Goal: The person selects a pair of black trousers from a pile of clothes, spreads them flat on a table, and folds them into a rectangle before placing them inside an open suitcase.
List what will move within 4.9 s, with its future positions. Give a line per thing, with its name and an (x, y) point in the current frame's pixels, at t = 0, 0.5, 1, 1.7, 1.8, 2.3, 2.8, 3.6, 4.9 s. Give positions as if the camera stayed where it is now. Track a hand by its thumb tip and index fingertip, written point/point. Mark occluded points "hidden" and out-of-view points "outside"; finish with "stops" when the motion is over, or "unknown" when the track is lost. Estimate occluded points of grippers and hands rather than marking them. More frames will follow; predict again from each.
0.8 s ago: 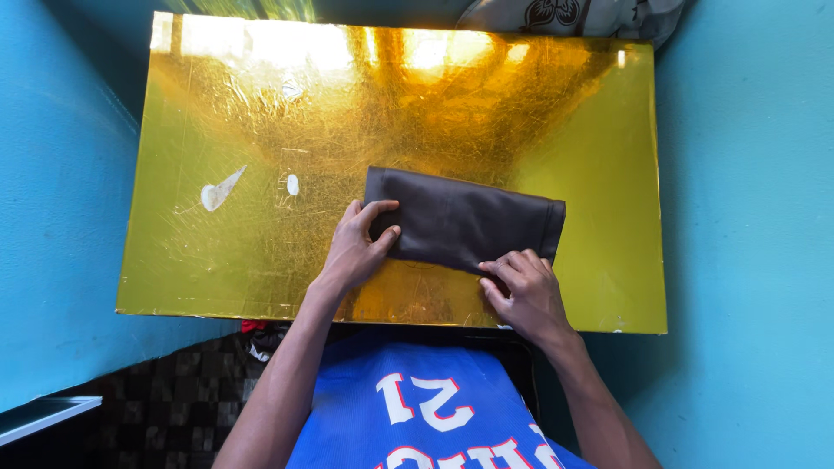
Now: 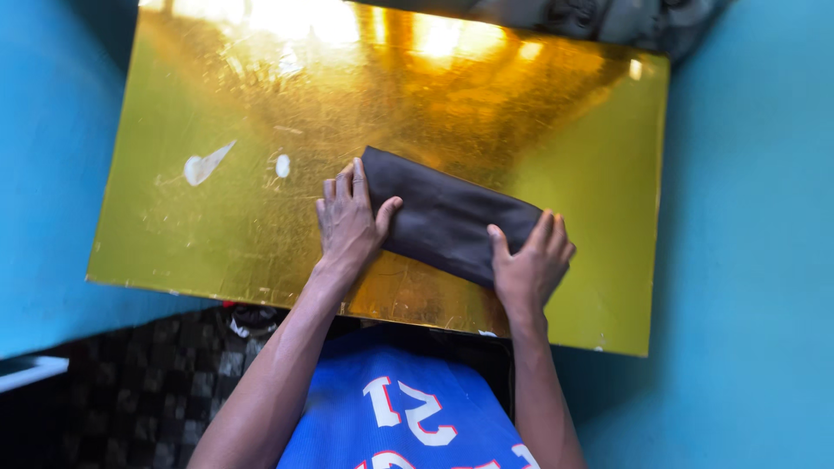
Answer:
folded black trousers: (451, 219) (394, 282) outside outside outside outside outside outside outside
left hand: (398, 201)/(356, 163) (331, 279)/(318, 245) outside outside outside outside outside outside outside
right hand: (492, 230)/(550, 212) (441, 268)/(476, 239) (184, 453)/(177, 421) outside outside outside outside outside outside

